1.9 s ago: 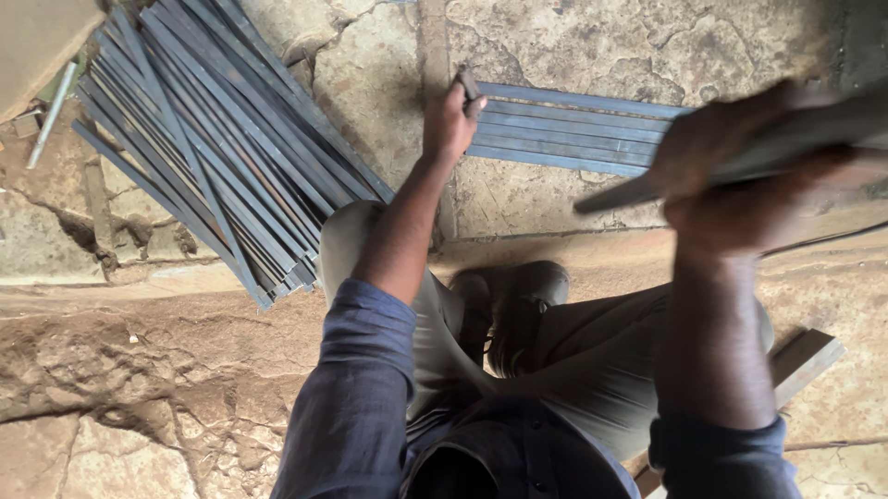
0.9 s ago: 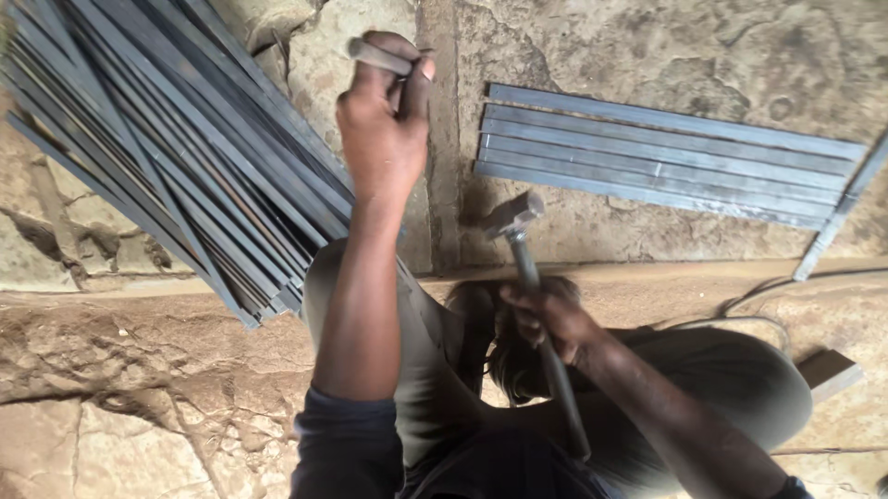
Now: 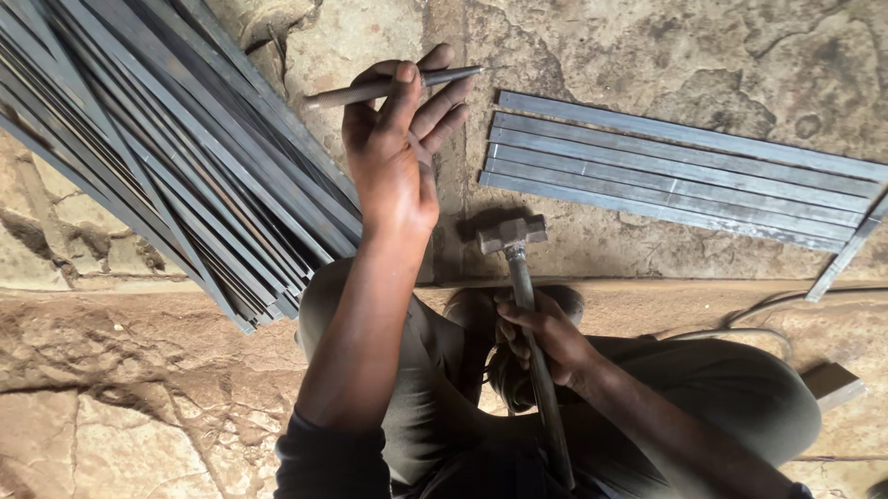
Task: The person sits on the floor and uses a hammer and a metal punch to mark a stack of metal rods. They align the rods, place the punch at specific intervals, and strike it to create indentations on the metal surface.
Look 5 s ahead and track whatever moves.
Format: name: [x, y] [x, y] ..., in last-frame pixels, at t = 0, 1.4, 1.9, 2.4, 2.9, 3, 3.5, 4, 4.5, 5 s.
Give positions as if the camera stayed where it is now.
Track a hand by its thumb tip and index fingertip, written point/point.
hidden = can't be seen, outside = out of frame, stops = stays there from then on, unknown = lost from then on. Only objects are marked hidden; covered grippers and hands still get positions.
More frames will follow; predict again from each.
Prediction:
metal-handled hammer: [526, 305] [516, 313] [519, 314] [520, 304] [513, 299] [515, 298] [516, 305] [519, 310] [577, 290] [632, 262]
pointed metal punch: [395, 86] [443, 132] [443, 132] [441, 122] [434, 123] [434, 115] [444, 119] [455, 123] [492, 134] [521, 131]
left hand: [406, 76]/[409, 79] [464, 129]/[455, 130] [464, 129]/[453, 124] [463, 123]/[446, 115] [461, 120]/[445, 114] [458, 119]/[446, 111] [463, 120]/[452, 116] [475, 127]/[464, 114] [500, 142]/[500, 134] [518, 146]/[524, 143]
right hand: [501, 310]/[499, 305] [486, 313]/[489, 314] [489, 312]/[494, 314] [494, 308]/[497, 304] [492, 303]/[494, 298] [489, 302]/[491, 298] [488, 306]/[493, 306] [491, 310]/[495, 308] [565, 297]/[559, 291] [603, 258]/[612, 220]

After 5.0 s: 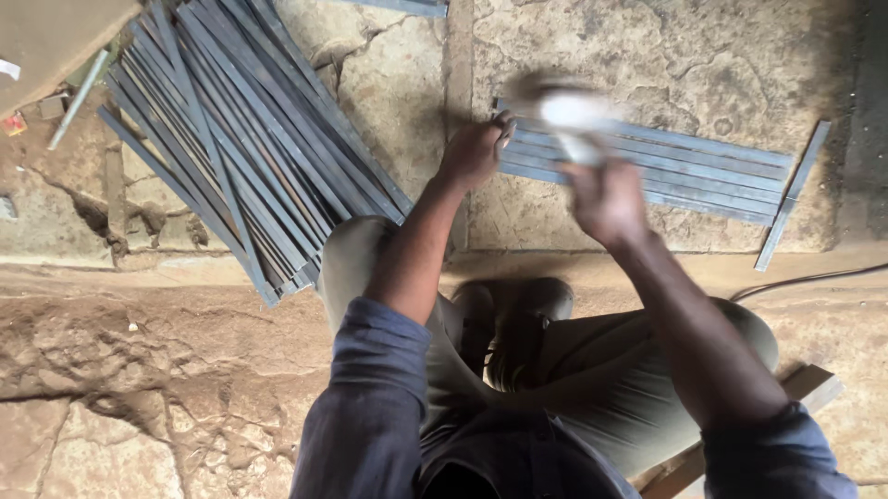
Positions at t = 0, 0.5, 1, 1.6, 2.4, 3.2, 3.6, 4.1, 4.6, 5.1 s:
metal-handled hammer: [588, 164] [542, 235] [532, 245] [534, 245] [575, 176] [540, 237] [541, 239] [541, 239] [599, 182] [548, 181]
pointed metal punch: [505, 125] [434, 120] [448, 131] [459, 128] [460, 123] [438, 143] [437, 143] [447, 140] [475, 143] [464, 132]
left hand: [504, 135]/[507, 135] [447, 118]/[444, 118] [463, 130]/[458, 125] [474, 131]/[464, 126] [474, 125]/[470, 121] [456, 139]/[451, 137] [453, 142]/[449, 138] [465, 141]/[460, 139] [487, 148]/[478, 147] [475, 139]/[475, 135]
right hand: [567, 155]/[572, 143] [547, 216]/[534, 244] [539, 226]/[523, 251] [541, 225]/[525, 251] [553, 191]/[566, 217] [519, 226]/[527, 241] [519, 226]/[526, 243] [520, 226]/[526, 242] [594, 199]/[600, 193] [533, 181]/[544, 204]

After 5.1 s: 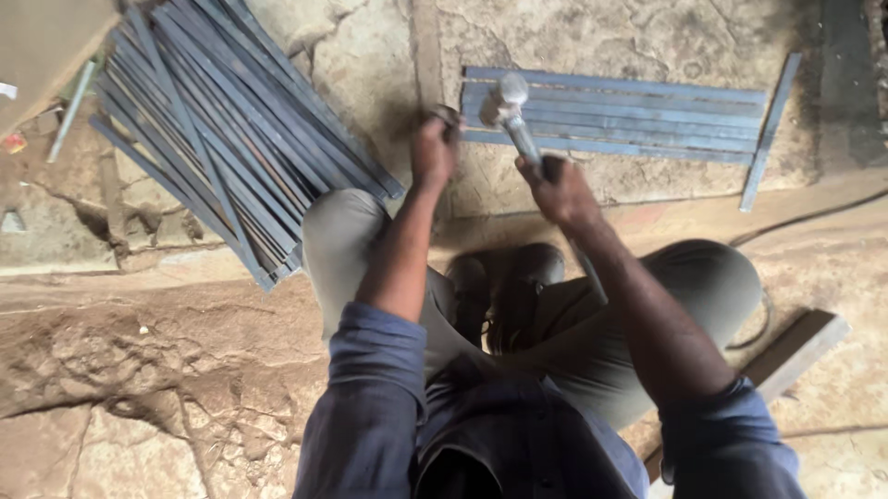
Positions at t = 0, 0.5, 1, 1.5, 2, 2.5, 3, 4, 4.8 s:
metal-handled hammer: [531, 155] [524, 238] [527, 239] [527, 239] [527, 239] [527, 239] [527, 239] [528, 249] [557, 298]
pointed metal punch: [447, 118] [341, 46] [378, 70] [393, 74] [393, 74] [377, 74] [436, 98] [575, 110] [557, 142]
set of six flat steel strips: [609, 115] [609, 115] [609, 115] [609, 115] [609, 115] [609, 115] [609, 115] [611, 113] [597, 141]
left hand: [459, 123]/[458, 120] [367, 40]/[363, 41] [401, 69]/[397, 62] [411, 78]/[408, 70] [409, 81]/[406, 71] [390, 73]/[392, 62] [447, 97]/[441, 99] [588, 165]/[612, 72] [576, 188]/[580, 92]
right hand: [517, 157]/[531, 181] [507, 247]/[513, 241] [546, 447]/[521, 433] outside outside outside outside [516, 260]/[526, 205] [542, 316]/[562, 266]

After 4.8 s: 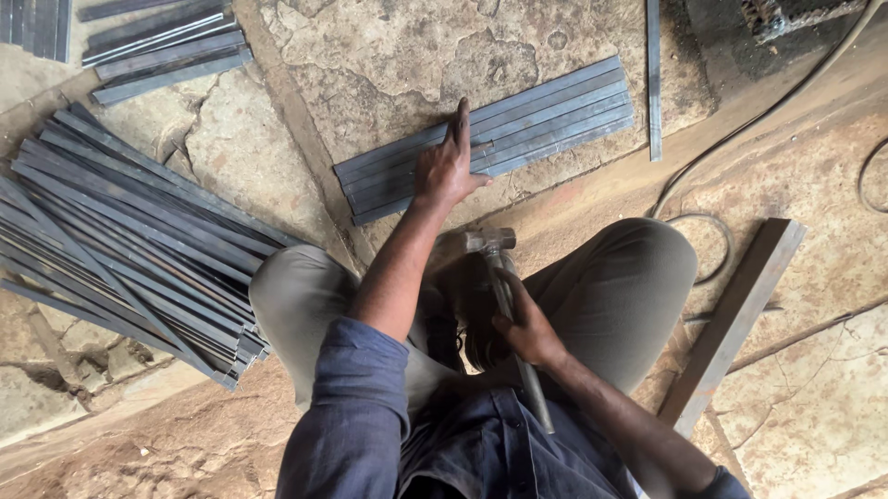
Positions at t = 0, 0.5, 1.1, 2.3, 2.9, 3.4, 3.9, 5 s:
metal-handled hammer: [506, 298] [503, 282] [503, 286] [502, 280] [497, 272] stops
pointed metal punch: [455, 150] [436, 123] [391, 116] [384, 160] [392, 155] [400, 171] [401, 155] [379, 57]
set of six flat steel strips: [486, 140] [468, 113] [426, 102] [450, 172] [447, 163] [447, 158] [448, 140] [425, 38]
left hand: [492, 185]/[456, 97] [471, 157]/[432, 66] [430, 144]/[383, 53] [432, 160]/[395, 147] [446, 163]/[403, 132] [450, 205]/[435, 150] [450, 185]/[440, 131] [430, 86]/[415, 26]
right hand: [496, 321]/[500, 267] [494, 303]/[501, 249] [493, 307]/[500, 252] [494, 304]/[507, 249] [489, 296]/[501, 241] stops

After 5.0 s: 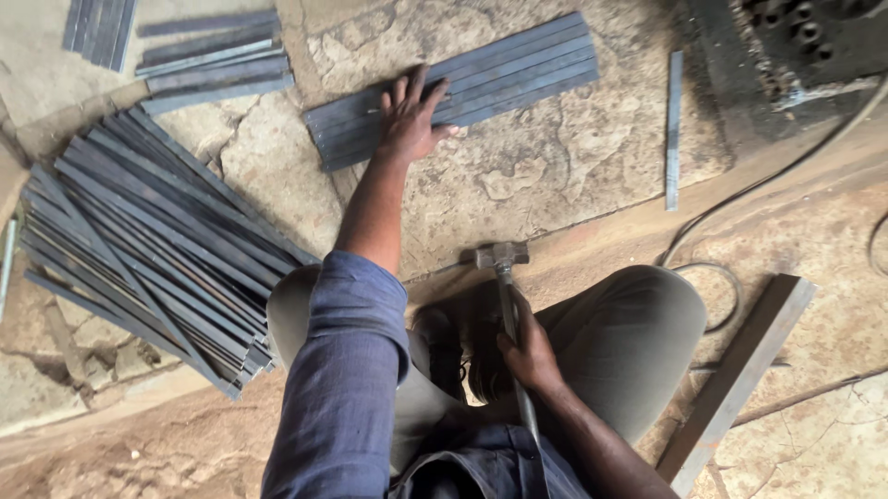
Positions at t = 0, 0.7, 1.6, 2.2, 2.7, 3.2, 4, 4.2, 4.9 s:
metal-handled hammer: [511, 319] [518, 262] [512, 220] [506, 226] [506, 227] [506, 229] [503, 226] [517, 183] [522, 42]
pointed metal punch: [408, 105] [393, 77] [401, 44] [397, 56] [397, 56] [397, 55] [427, 39] [436, 36] [433, 45]
left hand: [455, 134]/[445, 79] [399, 68]/[404, 75] [411, 44]/[385, 26] [413, 57]/[391, 43] [414, 58]/[392, 43] [415, 57]/[392, 40] [438, 50]/[433, 37] [446, 48]/[440, 31] [443, 33]/[440, 36]
right hand: [502, 338]/[514, 285] [501, 260]/[490, 231] [505, 233]/[495, 183] [500, 232]/[490, 180] [500, 234]/[487, 177] [502, 238]/[489, 179] [494, 192]/[482, 200] [506, 161]/[503, 154] [510, 37]/[522, 18]

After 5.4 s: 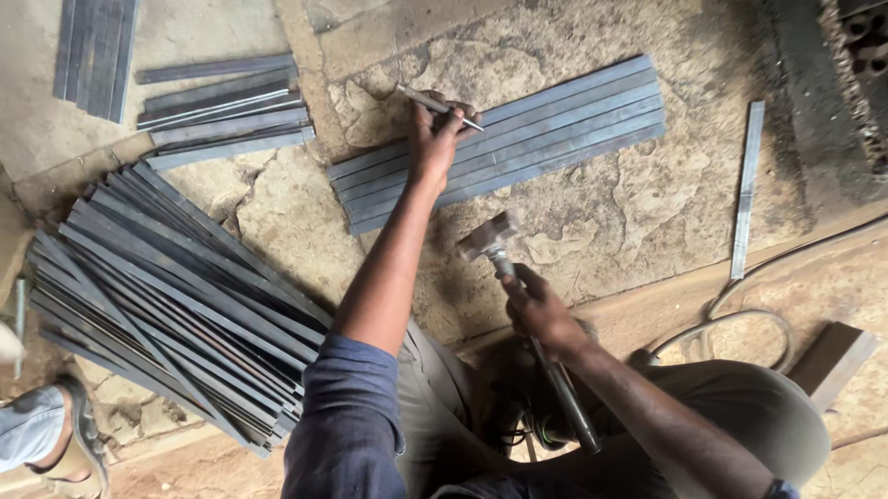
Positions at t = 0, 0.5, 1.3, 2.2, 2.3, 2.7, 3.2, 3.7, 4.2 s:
metal-handled hammer: [520, 302] [517, 299] [620, 194] [521, 292] [511, 302] [506, 305] [505, 305] [604, 214] [553, 121]
pointed metal punch: [440, 108] [441, 114] [477, 113] [445, 112] [446, 115] [446, 120] [452, 114] [483, 127] [491, 115]
left hand: [458, 112]/[444, 99] [456, 116]/[446, 106] [485, 116]/[486, 113] [463, 118]/[453, 106] [463, 121]/[452, 108] [462, 124]/[454, 113] [468, 122]/[463, 109] [487, 135]/[492, 134] [483, 121]/[494, 129]
right hand: [507, 277]/[503, 268] [500, 277]/[500, 271] [615, 215]/[613, 187] [509, 266]/[501, 276] [495, 274]/[492, 285] [487, 280]/[491, 286] [488, 280]/[489, 287] [594, 213]/[583, 202] [555, 139]/[563, 130]

